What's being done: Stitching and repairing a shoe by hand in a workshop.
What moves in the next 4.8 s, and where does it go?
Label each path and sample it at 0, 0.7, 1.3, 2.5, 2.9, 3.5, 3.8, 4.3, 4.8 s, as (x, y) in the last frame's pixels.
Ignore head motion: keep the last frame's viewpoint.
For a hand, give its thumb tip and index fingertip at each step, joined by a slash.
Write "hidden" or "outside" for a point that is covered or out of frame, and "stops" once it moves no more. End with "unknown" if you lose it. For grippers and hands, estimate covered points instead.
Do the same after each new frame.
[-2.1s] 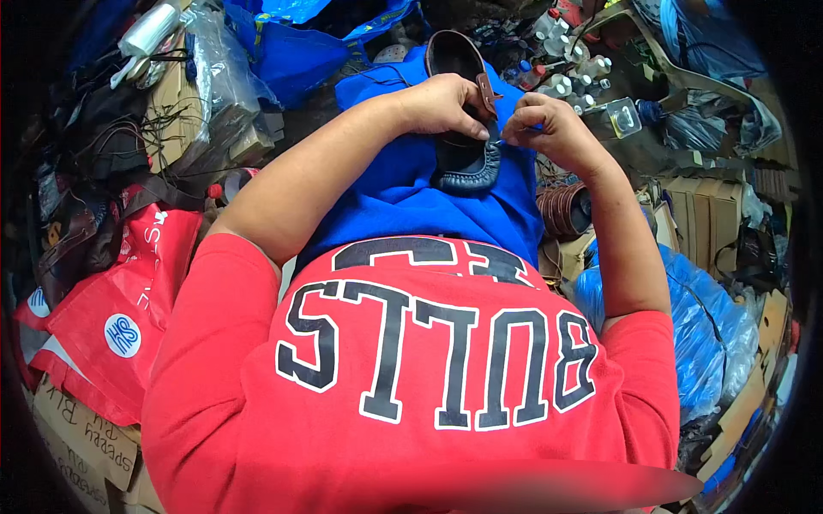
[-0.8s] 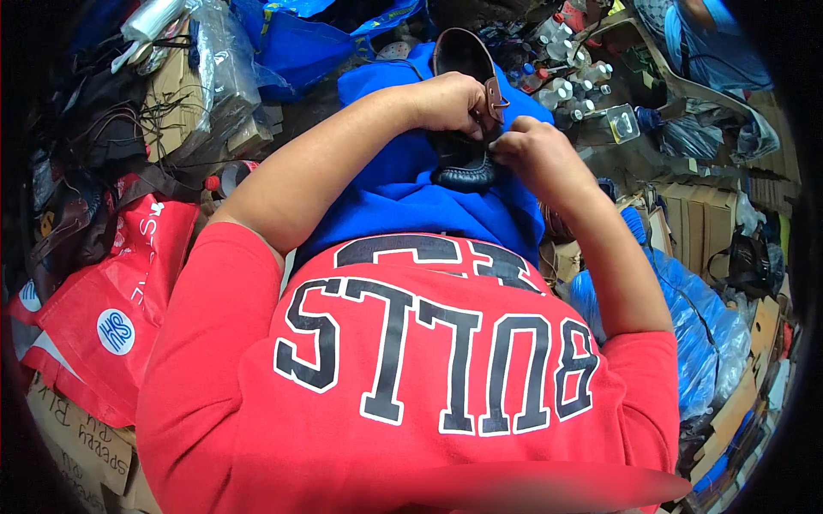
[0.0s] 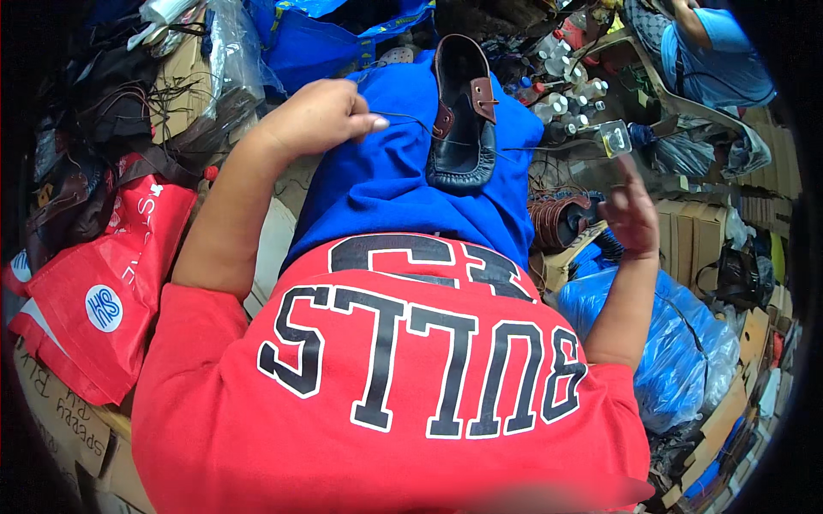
black and brown leather moccasin shoe: (463, 116) (462, 115) (443, 104) (480, 115) (477, 115) (484, 116) (482, 117) (480, 117) (482, 109)
sewing needle with dark thread: (604, 157) (516, 168) (567, 192) (512, 156) (499, 147) (504, 148) (506, 147) (503, 149) (473, 123)
left hand: (372, 131)/(354, 130) (400, 54)/(403, 87) (330, 33)/(333, 49) (485, 131)/(498, 119) (487, 134)/(492, 122) (491, 134)/(495, 129) (488, 134)/(494, 131) (485, 142)/(502, 134) (438, 112)/(466, 111)
right hand: (635, 186)/(614, 153) (520, 171)/(521, 183) (592, 172)/(573, 171) (525, 171)/(518, 156) (518, 163)/(510, 151) (516, 157)/(513, 147) (521, 160)/(515, 146) (511, 159)/(506, 148) (510, 172)/(502, 152)

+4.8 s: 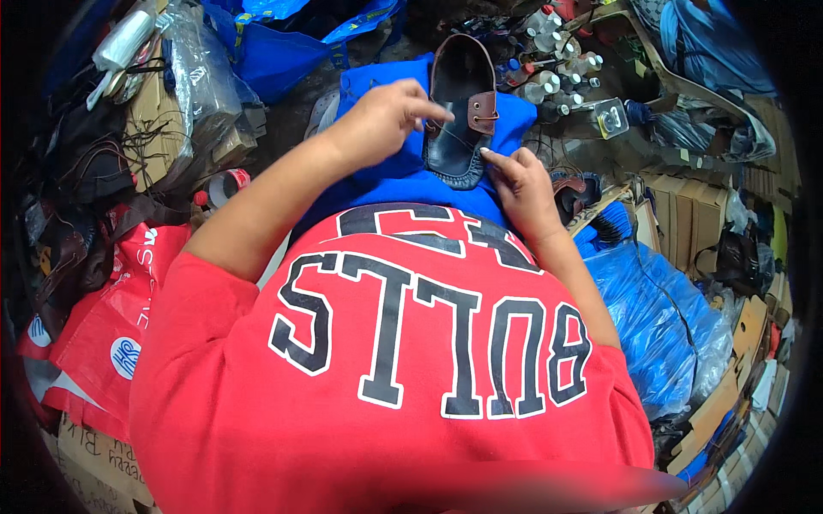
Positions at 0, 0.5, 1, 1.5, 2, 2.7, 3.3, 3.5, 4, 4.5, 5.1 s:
black and brown leather moccasin shoe: (462, 113) (461, 114) (461, 114) (459, 112) (461, 109) (458, 114) (454, 113) (454, 113) (438, 107) (449, 106) (456, 114)
sewing needle with dark thread: (453, 131) (468, 149) (466, 147) (464, 145) (475, 152) (491, 156) (505, 138) (476, 137) (541, 148) (510, 162) (606, 234)
left hand: (415, 122)/(444, 119) (443, 145)/(453, 145) (444, 146)/(453, 145) (440, 149)/(452, 143) (461, 154)/(461, 144) (449, 150)/(455, 148) (442, 148)/(449, 148) (442, 147)/(446, 148) (375, 138)/(382, 137) (473, 182)/(468, 188) (230, 79)/(226, 63)
right hand: (495, 175)/(486, 156) (498, 162)/(485, 150) (500, 162)/(485, 150) (495, 169)/(486, 148) (483, 156)/(481, 147) (503, 170)/(510, 169) (516, 144)/(516, 134) (494, 154)/(489, 148) (555, 163)/(549, 154) (562, 111)/(541, 131) (612, 242)/(610, 231)

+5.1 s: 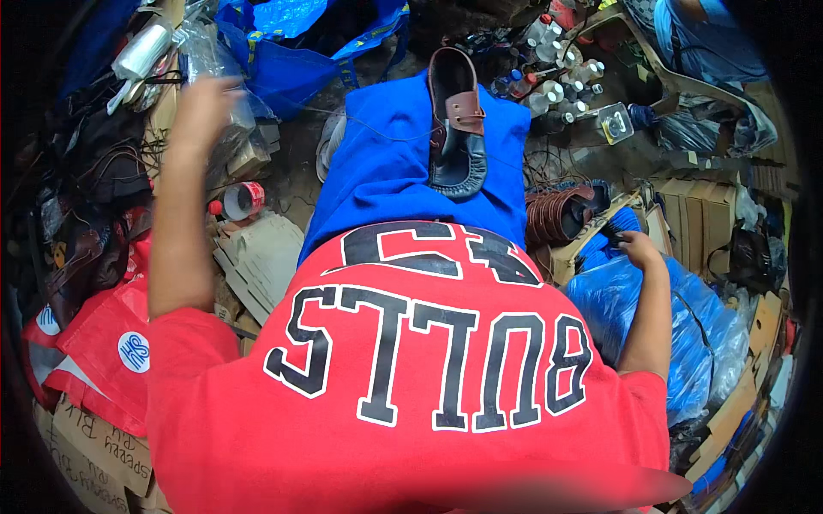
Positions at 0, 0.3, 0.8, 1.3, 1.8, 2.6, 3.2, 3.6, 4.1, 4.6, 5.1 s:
black and brown leather moccasin shoe: (458, 123) (456, 126) (459, 126) (461, 128) (456, 128) (458, 124) (435, 90) (451, 108) (452, 136) (463, 142) (462, 144)
sewing needle with dark thread: (615, 236) (514, 156) (492, 157) (489, 160) (481, 162) (536, 166) (624, 193) (649, 248) (652, 272) (506, 155) (495, 170)
left hand: (239, 94)/(236, 79) (458, 146)/(472, 115) (476, 153)/(483, 134) (471, 157)/(482, 150) (452, 151)/(465, 149) (426, 150)/(428, 138) (382, 137)/(360, 127) (333, 133)/(303, 134) (359, 134)/(360, 115) (474, 166)/(475, 141) (476, 169)/(481, 157)
right hand: (621, 244)/(618, 233) (535, 170)/(523, 152) (500, 162)/(496, 154) (499, 170)/(495, 161) (502, 168)/(492, 169) (543, 164)/(527, 166) (676, 193)/(670, 187) (683, 242)/(677, 233) (678, 272)/(675, 265) (529, 168)/(525, 158) (514, 173)/(506, 165)

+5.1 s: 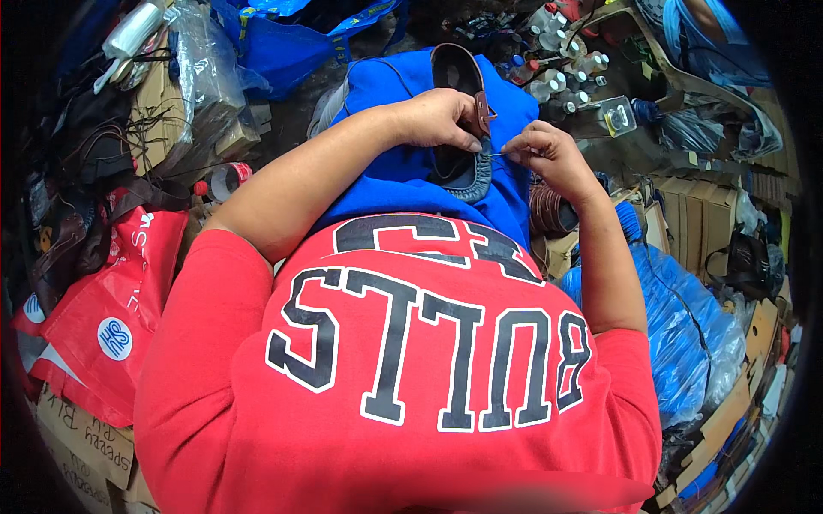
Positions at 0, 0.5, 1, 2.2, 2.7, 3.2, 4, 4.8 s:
black and brown leather moccasin shoe: (462, 126) (460, 123) (460, 120) (460, 107) (457, 109) (450, 110) (461, 115) (460, 114)
sewing needle with dark thread: (495, 154) (488, 159) (484, 158) (553, 181) (549, 207) (563, 204) (479, 156) (490, 152)
left hand: (475, 152)/(481, 140) (474, 153)/(483, 145) (463, 155)/(479, 149) (373, 35)/(412, 56) (419, 118)/(433, 115) (348, 100)/(382, 78) (482, 135)/(489, 106) (452, 139)/(478, 121)
right hand: (515, 159)/(508, 150) (509, 174)/(496, 160) (507, 167)/(496, 167) (560, 185)/(548, 180) (547, 209)/(547, 213) (579, 203)/(562, 186) (482, 162)/(490, 164) (512, 171)/(505, 159)

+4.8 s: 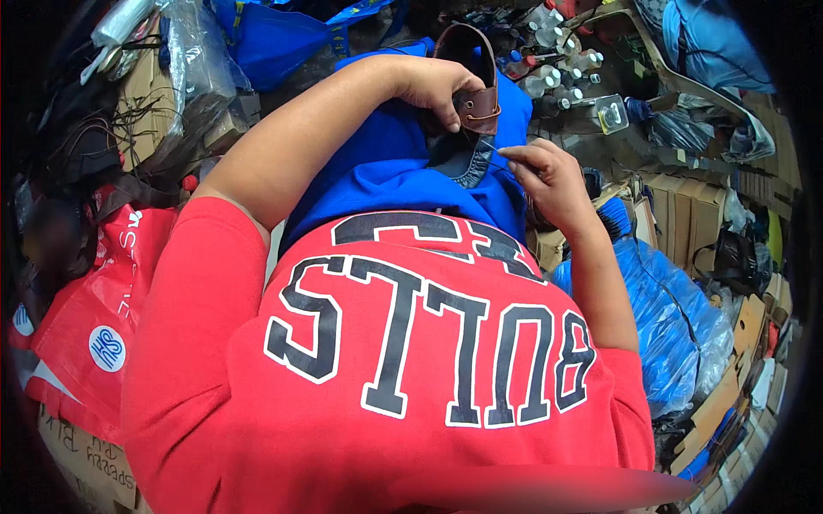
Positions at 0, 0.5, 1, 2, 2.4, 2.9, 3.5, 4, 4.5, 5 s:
sewing needle with dark thread: (492, 148) (494, 155) (496, 148) (496, 146) (496, 145) (494, 146) (491, 146) (295, 20) (448, 141) (470, 136)
left hand: (454, 134)/(479, 116) (477, 132)/(483, 121) (477, 135)/(490, 124) (473, 139)/(487, 127) (476, 137)/(486, 128) (478, 138)/(491, 132) (475, 141)/(487, 128) (259, 39)/(283, 25) (423, 139)/(435, 134) (440, 131)/(454, 133)
right hand: (514, 168)/(507, 156) (516, 169)/(508, 158) (514, 164)/(505, 150) (512, 159)/(501, 147) (511, 159)/(500, 147) (511, 159)/(500, 146) (500, 158)/(492, 146) (498, 160)/(489, 148) (498, 174)/(487, 151) (511, 156)/(491, 142)

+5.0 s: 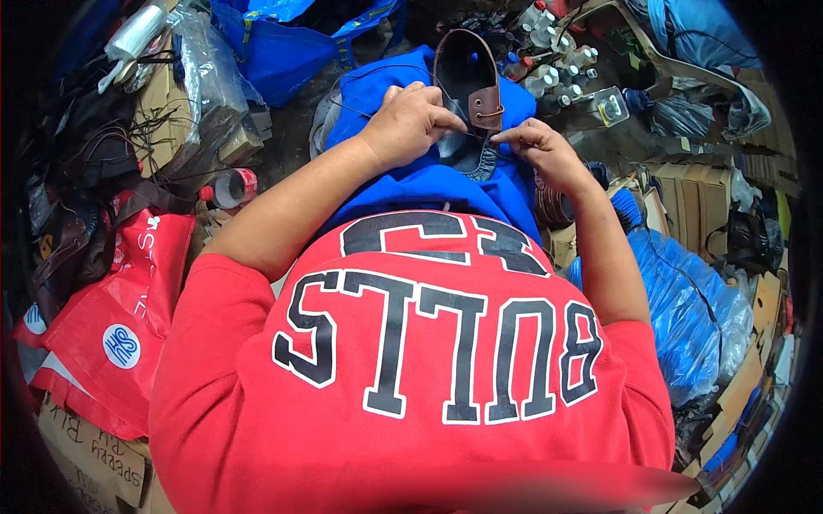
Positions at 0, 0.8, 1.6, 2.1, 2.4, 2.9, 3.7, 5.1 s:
sewing needle with dark thread: (473, 134) (477, 137) (473, 134) (479, 142) (486, 140) (507, 139) (503, 131) (627, 208)
left hand: (445, 131)/(458, 132) (454, 134)/(464, 133) (451, 132)/(461, 129) (466, 143)/(468, 130) (471, 145)/(475, 133) (456, 137)/(460, 136) (458, 138)/(462, 138) (212, 126)/(205, 122)
right hand: (515, 151)/(494, 139) (510, 154)/(491, 140) (510, 155)/(497, 136) (501, 154)/(493, 134) (493, 144)/(495, 138) (513, 150)/(515, 148) (516, 133)/(514, 124) (629, 213)/(627, 208)

